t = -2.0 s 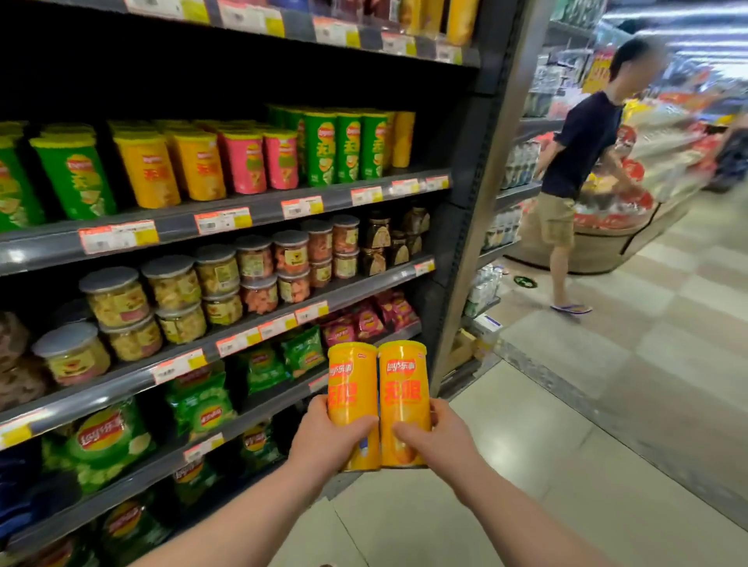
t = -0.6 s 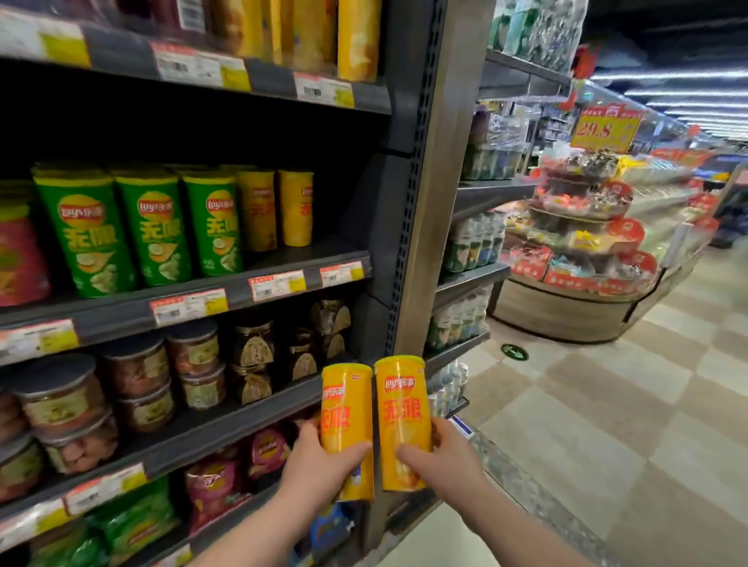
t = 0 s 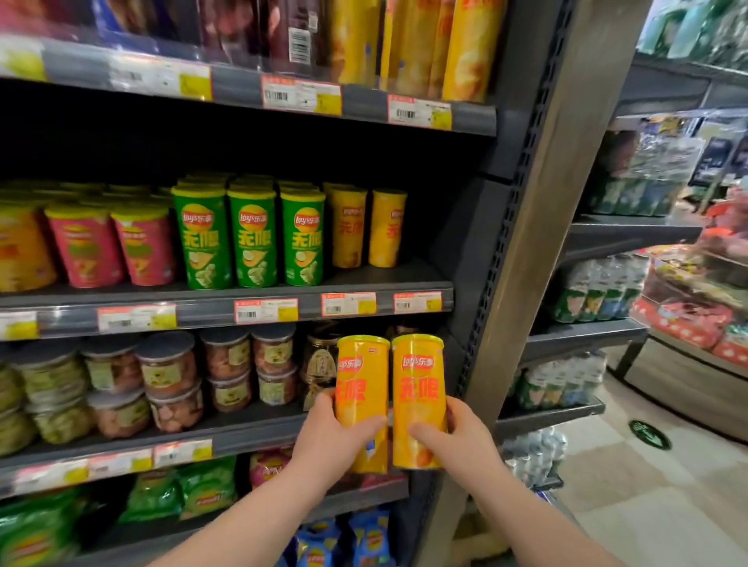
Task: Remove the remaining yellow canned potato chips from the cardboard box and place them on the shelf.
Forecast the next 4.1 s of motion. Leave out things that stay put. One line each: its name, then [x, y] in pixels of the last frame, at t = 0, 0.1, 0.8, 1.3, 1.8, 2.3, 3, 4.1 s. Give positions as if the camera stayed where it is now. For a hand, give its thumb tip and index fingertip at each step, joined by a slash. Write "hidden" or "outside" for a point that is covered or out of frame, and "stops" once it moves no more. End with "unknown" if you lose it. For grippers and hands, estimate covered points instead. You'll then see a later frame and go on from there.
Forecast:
yellow Lay's chip can: [362, 403] [359, 384] [332, 291] [332, 278] [338, 273] [345, 272] [361, 251] [359, 235]
yellow Lay's chip can: [418, 400] [413, 383] [398, 261] [402, 232] [396, 241] [399, 239] [398, 232] [398, 232]
left hand: [383, 409]/[347, 387] [380, 393]/[347, 373] [355, 305]/[330, 283] [353, 291]/[326, 271] [356, 286]/[326, 266] [363, 283]/[331, 263] [384, 266]/[346, 244] [342, 326]/[331, 296]
right hand: [408, 419]/[425, 394] [404, 401]/[420, 377] [385, 276]/[413, 260] [390, 248]/[423, 229] [382, 263]/[412, 241] [385, 264]/[409, 246] [371, 242]/[382, 247] [351, 262]/[372, 246]

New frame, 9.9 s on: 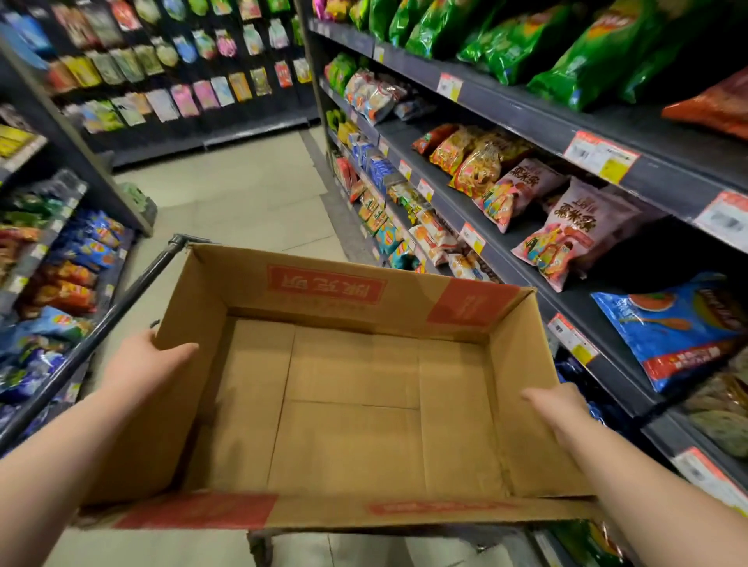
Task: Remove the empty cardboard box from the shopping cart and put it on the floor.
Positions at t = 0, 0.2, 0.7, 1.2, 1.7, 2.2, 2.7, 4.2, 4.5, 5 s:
open cardboard box with red print: [348, 395] [348, 392] [344, 420] [339, 566] outside hidden hidden hidden hidden hidden
left hand: [199, 344]/[170, 341] [173, 344]/[139, 343] [108, 389]/[65, 380] [56, 477]/[58, 434] outside unknown
right hand: [518, 393]/[544, 394] [535, 390]/[565, 389] [592, 421]/[644, 416] outside unknown

